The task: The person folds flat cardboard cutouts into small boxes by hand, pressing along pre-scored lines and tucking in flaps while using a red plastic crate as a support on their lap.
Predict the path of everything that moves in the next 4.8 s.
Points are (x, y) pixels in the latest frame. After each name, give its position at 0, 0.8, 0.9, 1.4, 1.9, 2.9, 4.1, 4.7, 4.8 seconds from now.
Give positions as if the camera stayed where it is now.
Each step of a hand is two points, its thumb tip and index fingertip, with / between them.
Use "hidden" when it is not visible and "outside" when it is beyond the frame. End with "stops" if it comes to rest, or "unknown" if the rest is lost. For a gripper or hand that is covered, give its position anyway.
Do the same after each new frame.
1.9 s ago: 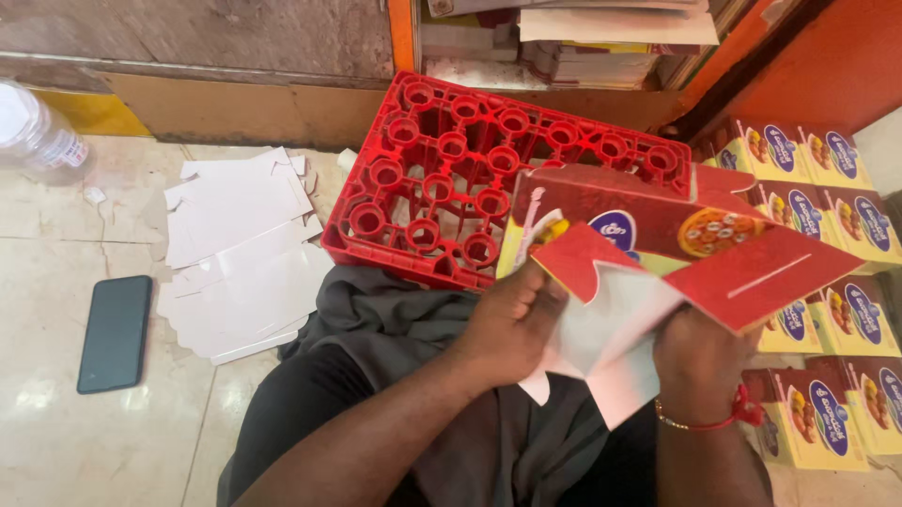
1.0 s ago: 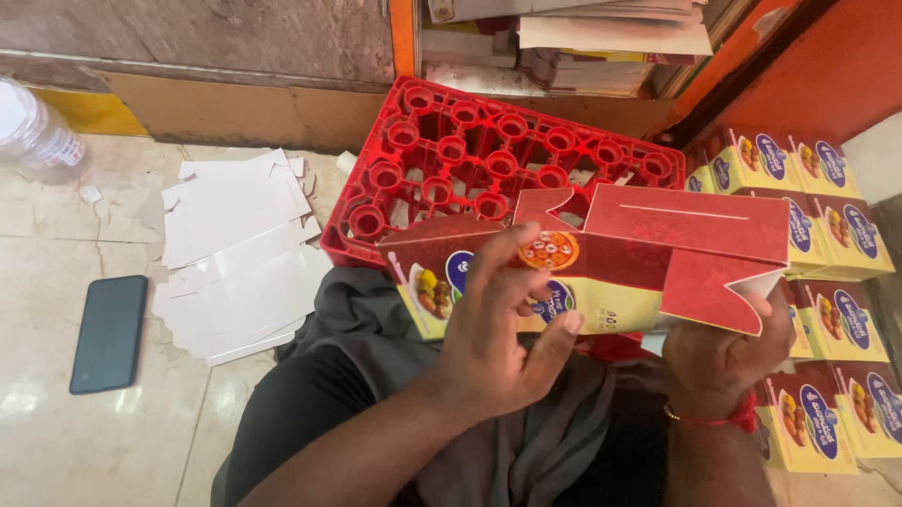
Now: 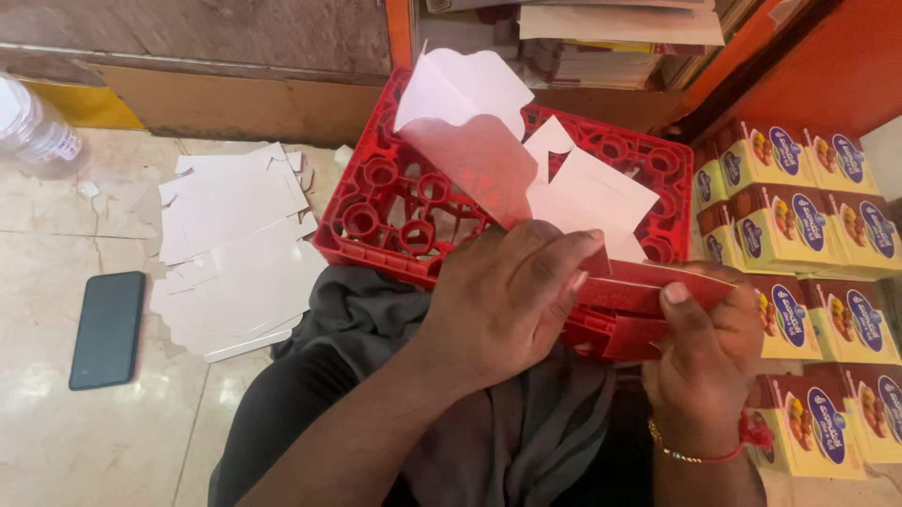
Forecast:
red and yellow cardboard sweet box: (564, 225) (589, 232) (591, 232) (547, 257) (498, 296) (510, 311) (669, 171) (712, 188) (699, 187)
left hand: (574, 273)/(583, 226) (579, 300)/(605, 259) (578, 302)/(598, 262) (552, 343)/(545, 331) (513, 249)/(508, 213) (534, 266)/(554, 253) (581, 297)/(604, 270) (574, 281)/(562, 269) (575, 276)/(563, 265)
right hand: (676, 292)/(682, 278) (654, 293)/(665, 288) (647, 294)/(662, 285) (634, 256)/(686, 216) (586, 277)/(586, 264) (604, 288)/(594, 275) (610, 280)/(675, 212) (705, 253)/(684, 225) (689, 252)/(671, 226)

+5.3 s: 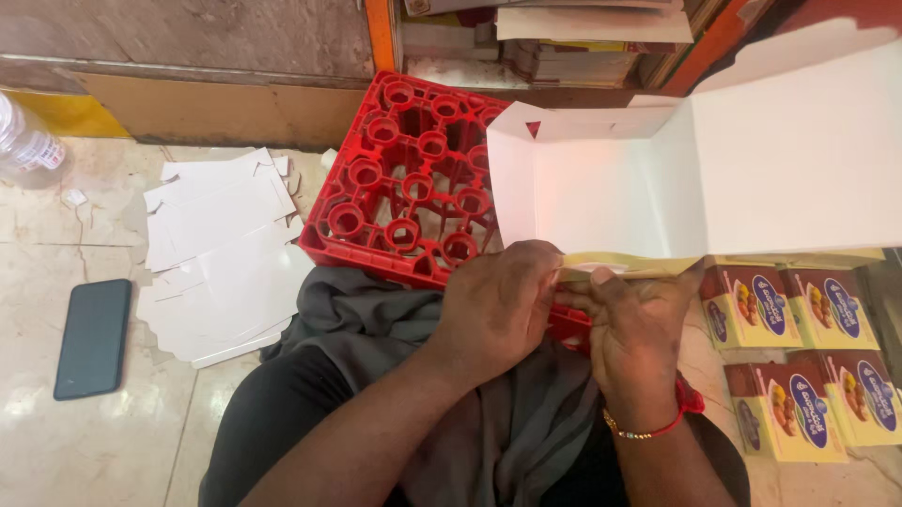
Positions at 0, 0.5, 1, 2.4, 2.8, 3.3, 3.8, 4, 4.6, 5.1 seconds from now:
red and yellow cardboard sweet box: (655, 190) (654, 185) (611, 225) (510, 165) (532, 173) (559, 179) (514, 198) (509, 191) (570, 178) (560, 184)
left hand: (553, 276)/(556, 255) (578, 292)/(576, 255) (471, 198)/(466, 189) (493, 212)/(479, 194) (524, 239)/(488, 192) (539, 260)/(493, 205) (515, 225)/(468, 197) (477, 203)/(444, 181) (553, 272)/(528, 191) (540, 272)/(555, 218)
right hand: (601, 269)/(662, 222) (598, 278)/(663, 231) (657, 300)/(653, 204) (570, 258)/(581, 247) (564, 257)/(577, 258) (556, 265)/(569, 259) (548, 284)/(583, 243) (557, 263)/(616, 216) (571, 254)/(633, 215) (563, 264)/(630, 212)

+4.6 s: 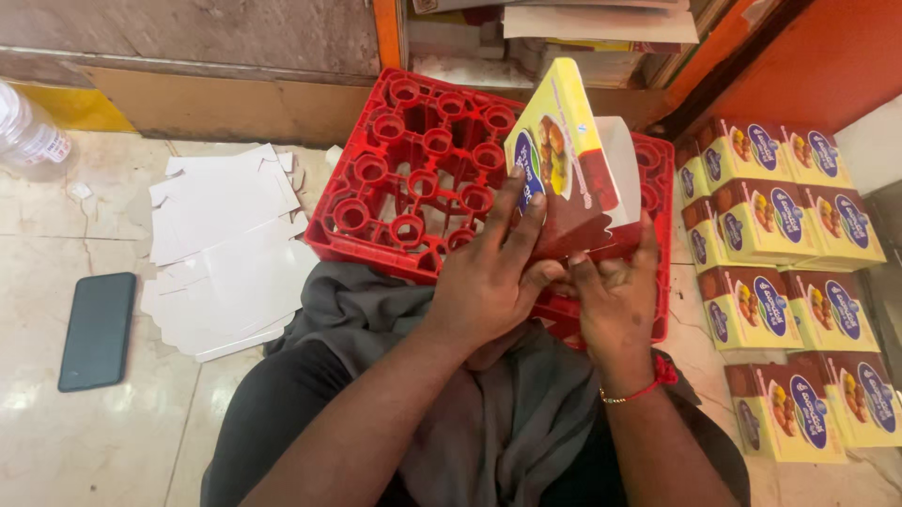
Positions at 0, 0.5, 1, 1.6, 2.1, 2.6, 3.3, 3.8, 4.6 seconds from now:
red and yellow cardboard sweet box: (578, 176) (567, 182) (540, 194) (580, 198) (582, 204) (603, 213) (553, 240) (566, 241) (561, 233)
left hand: (561, 270)/(537, 189) (547, 270)/(563, 216) (524, 231)/(488, 167) (586, 298)/(590, 241) (583, 308)/(589, 269) (568, 280)/(556, 228) (544, 248)/(504, 178) (564, 262)/(509, 174) (572, 309)/(581, 252)
right hand: (578, 252)/(640, 213) (570, 263)/(638, 210) (547, 279)/(583, 234) (600, 267)/(614, 213) (609, 268)/(612, 209) (578, 278)/(662, 206) (533, 292)/(594, 241) (534, 293)/(602, 224) (614, 247)/(611, 219)

